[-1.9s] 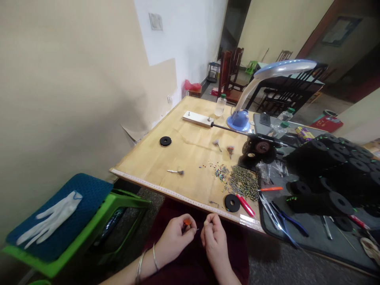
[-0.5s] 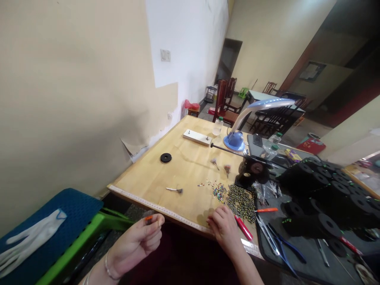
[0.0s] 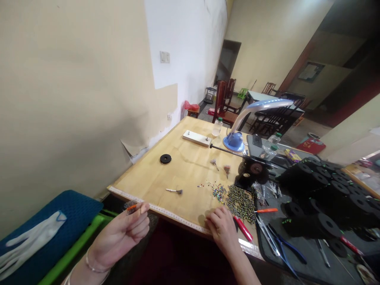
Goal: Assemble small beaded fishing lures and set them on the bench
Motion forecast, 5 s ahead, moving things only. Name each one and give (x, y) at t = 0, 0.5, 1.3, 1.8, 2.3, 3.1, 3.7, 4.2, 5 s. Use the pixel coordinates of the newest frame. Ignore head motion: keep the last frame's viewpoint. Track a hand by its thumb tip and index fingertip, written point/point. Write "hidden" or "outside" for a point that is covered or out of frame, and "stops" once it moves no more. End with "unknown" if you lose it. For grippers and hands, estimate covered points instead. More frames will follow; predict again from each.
orange-tipped bundle of wire bead threaders: (133, 208) (131, 200) (167, 228) (191, 181) stops
silver scissors: (268, 236) (268, 236) (268, 236) (268, 236) (268, 236) (268, 236) (264, 230) (275, 252) (214, 256)
left hand: (142, 212)/(141, 217) (146, 201)/(144, 209) (183, 234)/(177, 242) (188, 182)/(190, 185) (192, 184)/(194, 182) (214, 250)/(205, 254) (213, 252)/(206, 255) (209, 252)/(206, 259) (210, 257)/(210, 266)
right hand: (208, 218)/(208, 223) (214, 218)/(210, 214) (179, 247)/(181, 259) (206, 238)/(202, 238) (210, 234)/(205, 233) (218, 239)/(214, 239) (267, 242)/(265, 238) (274, 261)/(276, 263) (217, 262)/(214, 271)

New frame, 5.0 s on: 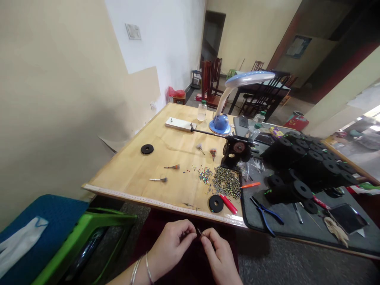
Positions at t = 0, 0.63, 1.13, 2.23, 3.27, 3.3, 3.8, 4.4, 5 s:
silver scissors: (199, 232) (249, 210) (246, 204) (252, 210) stops
thin fishing line with small beads: (189, 205) (188, 206) hidden (172, 208) (172, 209) (172, 209) (174, 210) (199, 212) (199, 211)
left hand: (195, 233)/(195, 241) (195, 228)/(191, 234) unknown
right hand: (202, 237)/(200, 245) (248, 214)/(249, 210) (257, 202)/(254, 206) (173, 211)/(173, 217) (177, 207)/(177, 212) (178, 207)/(177, 212) (181, 209)/(177, 213) (203, 214)/(202, 219) (206, 211)/(203, 215)

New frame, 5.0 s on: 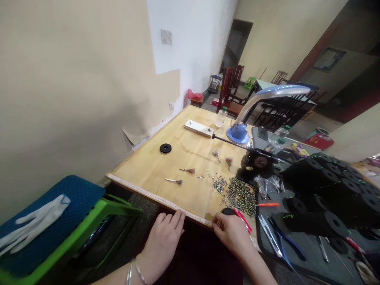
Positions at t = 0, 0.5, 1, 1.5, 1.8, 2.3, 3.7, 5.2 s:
thin fishing line with small beads: (211, 222) (211, 223) (210, 222) (207, 223) (202, 222) (199, 219) stops
left hand: (178, 226)/(185, 214) (179, 226)/(186, 214) (206, 227)/(212, 226) (204, 226)/(205, 235) (195, 219)/(194, 224) (188, 210)/(185, 215) (191, 214)/(188, 218) (195, 218)/(193, 222)
right hand: (218, 224)/(214, 227) (218, 224)/(216, 229) (215, 226)/(214, 230) (207, 225)/(211, 229) (209, 226)/(208, 227) (211, 225)/(209, 223) (205, 219)/(206, 221) (204, 218)/(200, 221)

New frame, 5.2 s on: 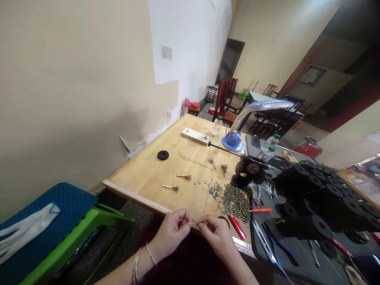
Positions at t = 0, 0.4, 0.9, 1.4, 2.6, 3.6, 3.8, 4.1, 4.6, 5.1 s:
thin fishing line with small beads: (195, 224) (195, 226) (201, 225) (200, 225) (203, 229) (209, 229) (209, 231) (208, 233) (214, 230) (212, 232)
left hand: (191, 224)/(189, 228) (193, 225)/(190, 230) (188, 216)/(184, 222) (188, 217)/(185, 224) (203, 228)/(203, 230) (198, 243)/(200, 239) (208, 239)/(207, 237) (208, 241)/(205, 244) (200, 246)/(198, 247) (216, 236)/(207, 242)
right hand: (200, 223)/(196, 227) (198, 226)/(195, 228) (212, 231)/(207, 228) (212, 222)/(205, 214) (207, 227)/(207, 233) (213, 221)/(214, 223) (211, 226)/(211, 227) (211, 231)/(209, 230) (217, 225)/(216, 225) (213, 231)/(211, 230)

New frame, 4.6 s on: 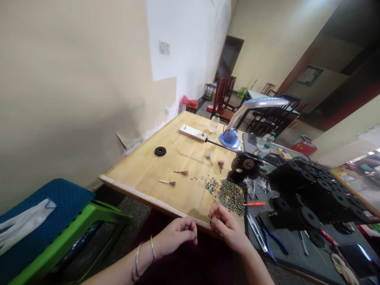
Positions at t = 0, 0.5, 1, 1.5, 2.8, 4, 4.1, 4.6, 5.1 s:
left hand: (195, 236)/(194, 238) (211, 227)/(202, 233) (201, 230)/(195, 239) (205, 230)/(200, 236) (199, 226)/(195, 236) (210, 237)/(210, 234) (210, 235)/(209, 237) (210, 239)/(208, 244) (207, 244)/(208, 244)
right hand: (212, 217)/(211, 217) (208, 222)/(207, 222) (212, 219)/(210, 217) (209, 222)/(206, 220) (211, 222)/(208, 220) (212, 226)/(209, 224) (212, 227)/(209, 224) (215, 224)/(213, 223) (216, 223)/(214, 221)

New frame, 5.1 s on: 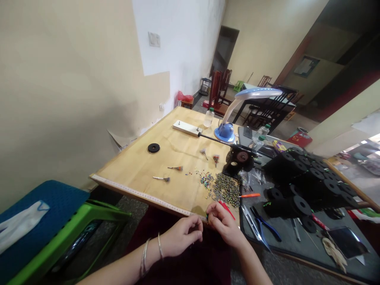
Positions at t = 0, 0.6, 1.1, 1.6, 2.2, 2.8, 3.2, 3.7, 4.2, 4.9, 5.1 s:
black foam line spool: hidden hidden (213, 216) (213, 216) (216, 225) (202, 222) (198, 210) (202, 222) (198, 214) stops
left hand: (201, 236)/(202, 236) (203, 231)/(201, 236) (191, 245)/(192, 249) (183, 255)/(185, 257) (178, 251)/(182, 249) (201, 232)/(201, 209) (198, 220)/(200, 202) (199, 238)/(201, 213) (201, 224)/(200, 210) (197, 222)/(199, 205) (195, 224)/(198, 205)
right hand: (210, 215)/(208, 214) (208, 220)/(206, 219) (221, 212)/(220, 204) (214, 215)/(214, 215) (221, 219)/(215, 213) (211, 220)/(198, 229) (200, 231)/(198, 236) (208, 217)/(208, 223) (205, 227)/(205, 234) (207, 217)/(205, 224) (205, 217)/(200, 216)

